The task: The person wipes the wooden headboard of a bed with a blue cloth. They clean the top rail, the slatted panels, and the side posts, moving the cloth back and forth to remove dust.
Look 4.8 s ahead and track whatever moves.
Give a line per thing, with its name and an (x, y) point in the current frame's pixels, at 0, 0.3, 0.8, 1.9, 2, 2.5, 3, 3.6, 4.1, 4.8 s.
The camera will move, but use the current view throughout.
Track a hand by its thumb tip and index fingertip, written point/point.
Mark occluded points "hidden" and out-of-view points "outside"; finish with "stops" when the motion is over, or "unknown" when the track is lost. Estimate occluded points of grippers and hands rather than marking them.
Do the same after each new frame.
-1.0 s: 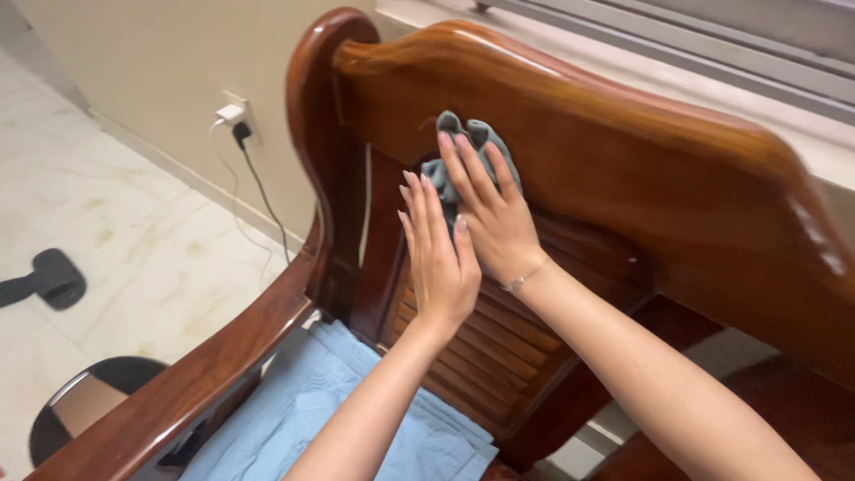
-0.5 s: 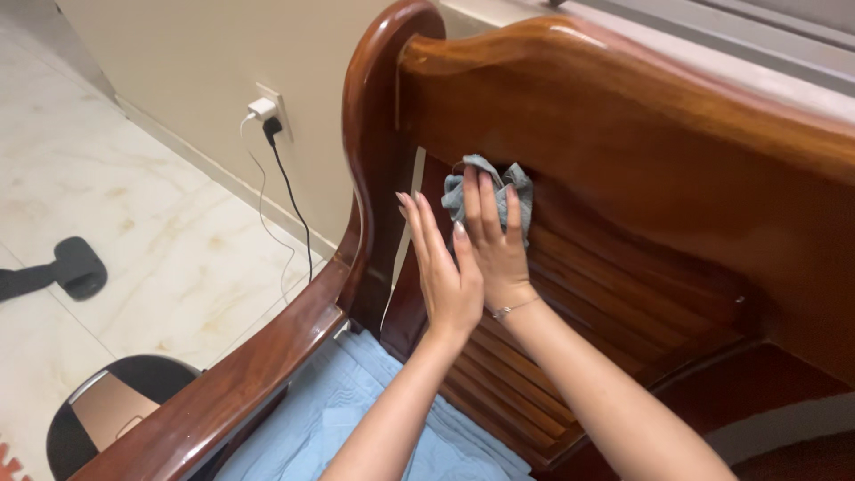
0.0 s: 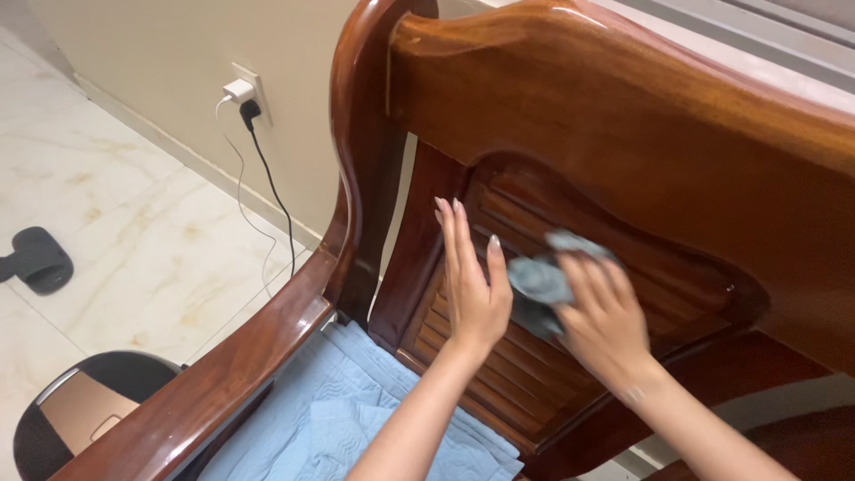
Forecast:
gray-blue cleaning cloth: (556, 278) (488, 237) (493, 214) (502, 201) (531, 225) (619, 302) (611, 297) (547, 288) (561, 281) (617, 328)
left hand: (494, 242)/(452, 203) (457, 233)/(421, 208) (480, 235)/(448, 208) (537, 247)/(491, 211) (579, 258)/(519, 217) (642, 319)/(629, 270) (658, 268)/(604, 237) (573, 261)/(532, 230) (599, 264)/(544, 241) (643, 308)/(613, 277)
right hand: (555, 306)/(559, 302) (505, 275)/(509, 266) (499, 252)/(495, 228) (514, 246)/(472, 211) (551, 261)/(505, 224) (668, 367)/(662, 346) (729, 331)/(739, 304) (633, 331)/(637, 301) (719, 366)/(723, 340) (720, 391)/(701, 366)

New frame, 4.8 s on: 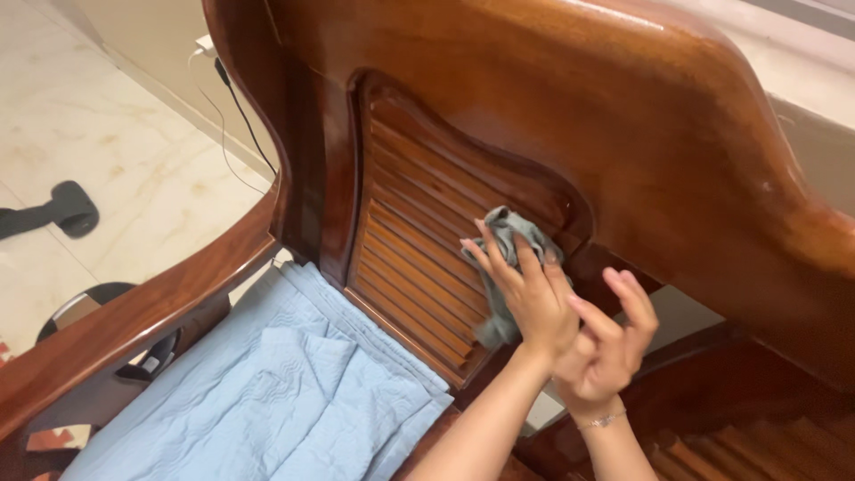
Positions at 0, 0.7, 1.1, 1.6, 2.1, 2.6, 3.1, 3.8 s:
gray-blue cleaning cloth: (512, 267) (501, 261) (404, 195) (407, 203) (482, 258) (484, 302) (442, 255) (441, 285)
left hand: (540, 250)/(507, 216) (522, 237)/(484, 207) (413, 168)/(378, 152) (409, 173)/(397, 166) (500, 242)/(466, 211) (515, 293)/(485, 255) (465, 243)/(427, 220) (463, 276)/(442, 252)
right hand: (590, 323)/(573, 299) (573, 314)/(550, 293) (582, 325)/(556, 304) (588, 319)/(563, 300) (599, 319)/(577, 297) (548, 324)/(528, 307) (542, 345)/(522, 332) (523, 339)/(502, 327)

